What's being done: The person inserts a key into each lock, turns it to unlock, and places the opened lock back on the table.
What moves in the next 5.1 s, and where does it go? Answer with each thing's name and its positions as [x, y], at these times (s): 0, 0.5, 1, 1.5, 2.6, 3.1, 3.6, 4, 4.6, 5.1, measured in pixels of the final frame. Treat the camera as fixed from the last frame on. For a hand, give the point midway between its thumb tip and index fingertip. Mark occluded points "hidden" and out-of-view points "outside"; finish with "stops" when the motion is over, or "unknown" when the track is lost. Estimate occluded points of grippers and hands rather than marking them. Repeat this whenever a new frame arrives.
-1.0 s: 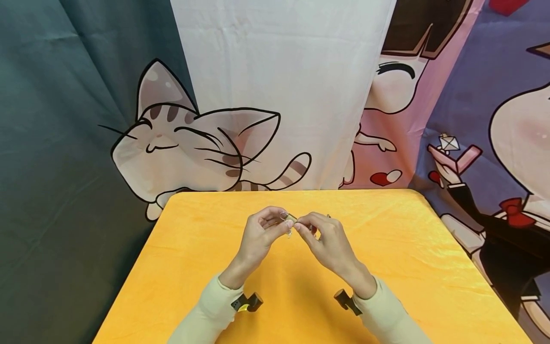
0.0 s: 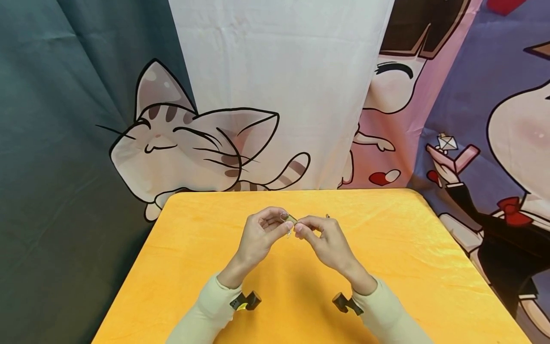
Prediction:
small brass padlock with key: [290, 220] [289, 220] [288, 220] [286, 221] [288, 224] [289, 220] [289, 221] [284, 222] [275, 219] [273, 224]
left hand: [290, 223] [290, 224] [289, 223] [290, 225] [289, 227] [289, 226] [287, 225] [283, 225] [277, 222] [273, 226]
right hand: [294, 231] [294, 231] [293, 229] [299, 223] [296, 224] [298, 225] [298, 225] [304, 223] [302, 226] [302, 240]

